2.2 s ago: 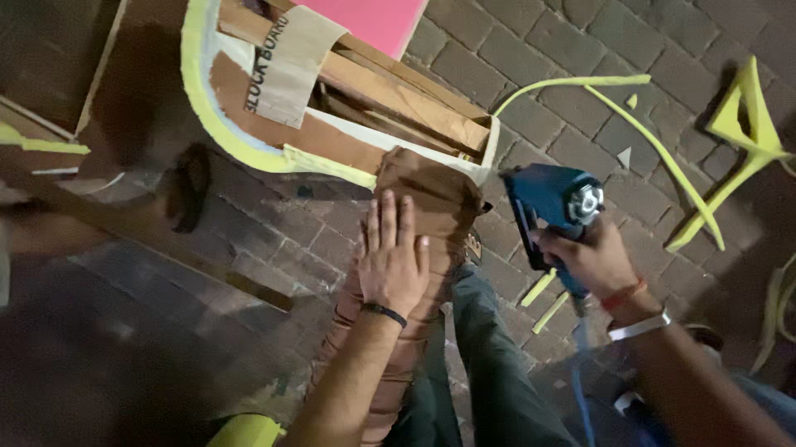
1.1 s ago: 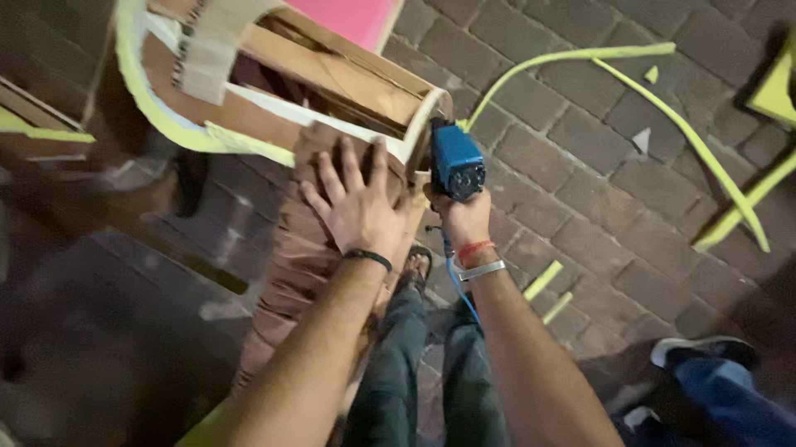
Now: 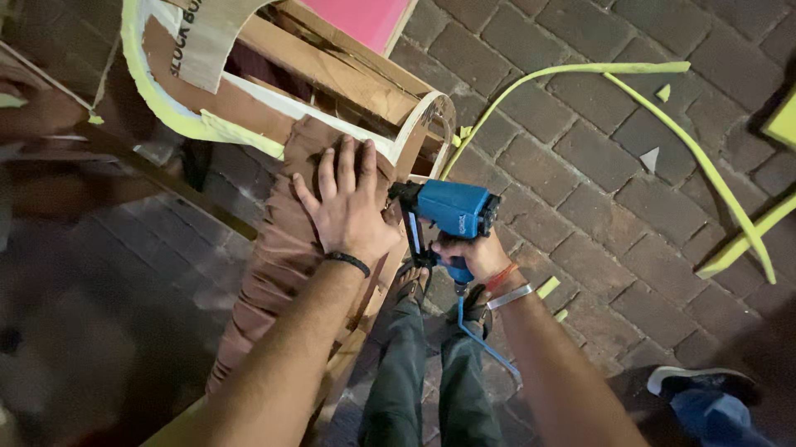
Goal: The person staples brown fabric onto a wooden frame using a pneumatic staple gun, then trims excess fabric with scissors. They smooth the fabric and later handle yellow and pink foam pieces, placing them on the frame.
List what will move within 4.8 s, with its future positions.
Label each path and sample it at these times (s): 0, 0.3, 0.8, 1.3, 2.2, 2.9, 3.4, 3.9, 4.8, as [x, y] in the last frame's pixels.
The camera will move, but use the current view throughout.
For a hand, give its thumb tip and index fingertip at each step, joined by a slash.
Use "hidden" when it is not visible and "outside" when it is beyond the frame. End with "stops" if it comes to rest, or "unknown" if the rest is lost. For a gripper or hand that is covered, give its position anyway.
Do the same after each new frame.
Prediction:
blue pneumatic staple gun: [449, 221] [449, 215] [508, 260] [574, 339] [512, 318] [304, 82] [235, 69] stops
left hand: [388, 213]/[367, 140] [378, 206]/[357, 153] [377, 203]/[359, 173] [506, 361]/[516, 293] [433, 362]/[460, 370] [337, 241]/[304, 201] [339, 252]/[319, 212] [317, 224]/[321, 191] [320, 229]/[319, 234]
right hand: [433, 249]/[423, 217] [433, 238]/[423, 212] [522, 267]/[495, 236] [595, 398]/[559, 335] [532, 364]/[494, 332] [312, 147]/[261, 102] [202, 96]/[160, 58] [341, 236]/[360, 202] [339, 260]/[342, 252]

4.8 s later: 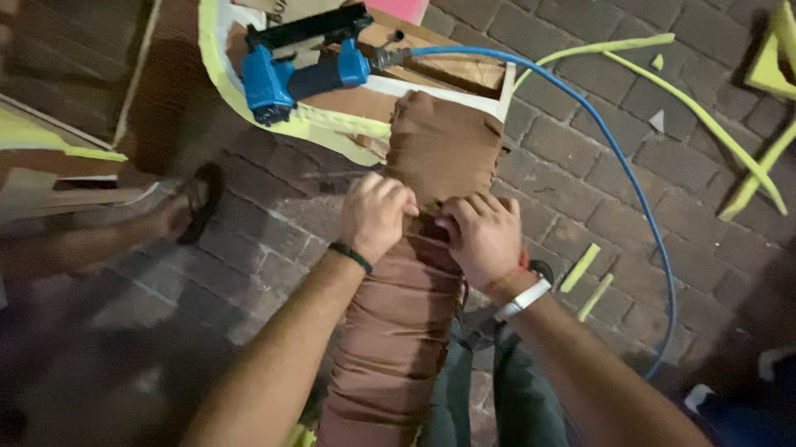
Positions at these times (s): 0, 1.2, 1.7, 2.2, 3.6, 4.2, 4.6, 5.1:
left hand: [408, 203]/[406, 209] [394, 141]/[401, 134] [412, 184]/[407, 183] [419, 184]/[410, 182] [393, 272]/[384, 249] [386, 297]/[379, 268] [354, 222]/[365, 230] [375, 320]/[379, 309]
right hand: [444, 223]/[447, 214] [460, 174]/[473, 162] [450, 211]/[458, 185] [452, 197]/[455, 189] [434, 287]/[439, 266] [419, 308]/[425, 282] [443, 237]/[451, 234] [413, 350]/[419, 323]

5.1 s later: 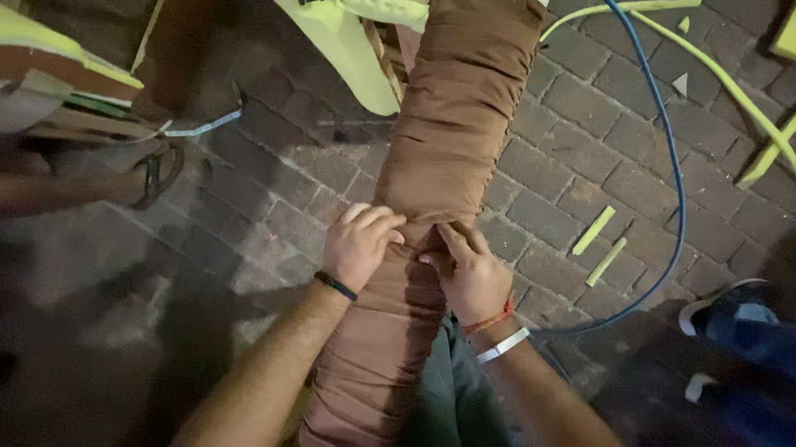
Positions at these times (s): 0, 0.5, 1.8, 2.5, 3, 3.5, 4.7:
left hand: [395, 229]/[400, 219] [381, 239]/[390, 234] [382, 251]/[380, 226] [378, 275]/[376, 245] [368, 226]/[373, 223] [378, 290]/[374, 286] [358, 309]/[368, 281]
right hand: [435, 254]/[443, 224] [438, 269]/[431, 248] [427, 263]/[444, 237] [419, 283]/[432, 254] [429, 263]/[439, 256] [425, 314]/[424, 297] [392, 338]/[407, 302]

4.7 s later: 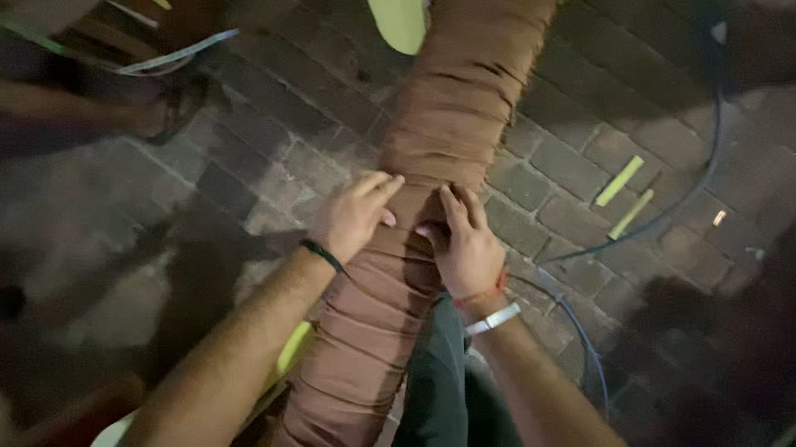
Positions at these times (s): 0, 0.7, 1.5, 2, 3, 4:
left hand: [386, 209]/[398, 180] [367, 171]/[373, 168] [375, 206]/[373, 201] [388, 259]/[388, 259] [396, 246]/[395, 238] [382, 249]/[392, 235]
right hand: [423, 230]/[442, 191] [447, 212]/[446, 198] [432, 255]/[448, 245] [415, 284]/[420, 266] [414, 265]/[423, 250] [414, 266]/[427, 244]

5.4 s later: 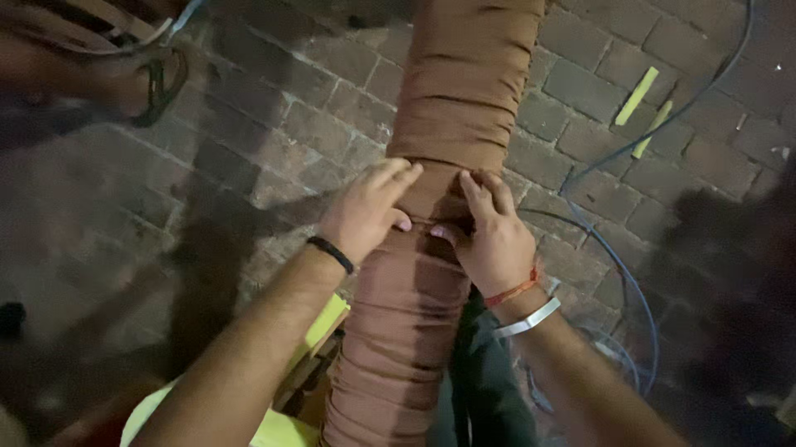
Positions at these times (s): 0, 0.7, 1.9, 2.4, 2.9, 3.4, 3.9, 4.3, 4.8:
left hand: [406, 222]/[412, 168] [392, 180]/[394, 177] [405, 233]/[407, 204] [390, 211]/[395, 205] [385, 227]/[386, 227] [389, 263]/[391, 263] [381, 299]/[381, 273] [361, 252]/[359, 248] [382, 282]/[378, 279]
right hand: [439, 232]/[466, 175] [478, 194]/[487, 186] [452, 250]/[452, 219] [464, 233]/[463, 224] [459, 243]/[456, 233] [434, 287]/[437, 276] [431, 324]/[437, 297] [449, 292]/[452, 279] [420, 303]/[419, 292]

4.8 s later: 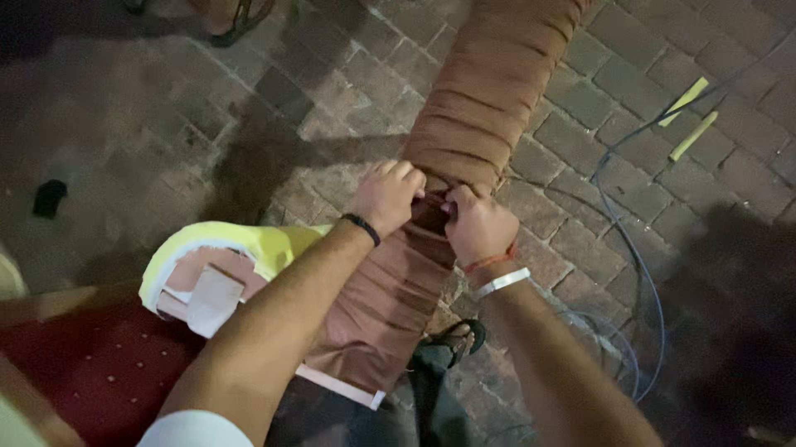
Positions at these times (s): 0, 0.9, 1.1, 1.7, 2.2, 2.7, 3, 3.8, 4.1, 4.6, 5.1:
left hand: [420, 189]/[416, 186] [415, 225]/[412, 216] [419, 226]/[414, 219] [393, 255]/[402, 248] [389, 292]/[389, 266] [391, 263]/[388, 254] [370, 314]/[373, 301] [386, 279]/[394, 278] [385, 269]/[391, 266] [402, 265]/[402, 260] [389, 273]/[392, 271]
right hand: [452, 210]/[454, 199] [454, 249]/[455, 233] [458, 239]/[461, 227] [434, 283]/[440, 268] [428, 320]/[435, 302] [435, 300]/[443, 294] [396, 346]/[405, 325] [418, 324]/[424, 306] [431, 304]/[438, 292] [426, 289]/[425, 276] [429, 305]/[431, 292]

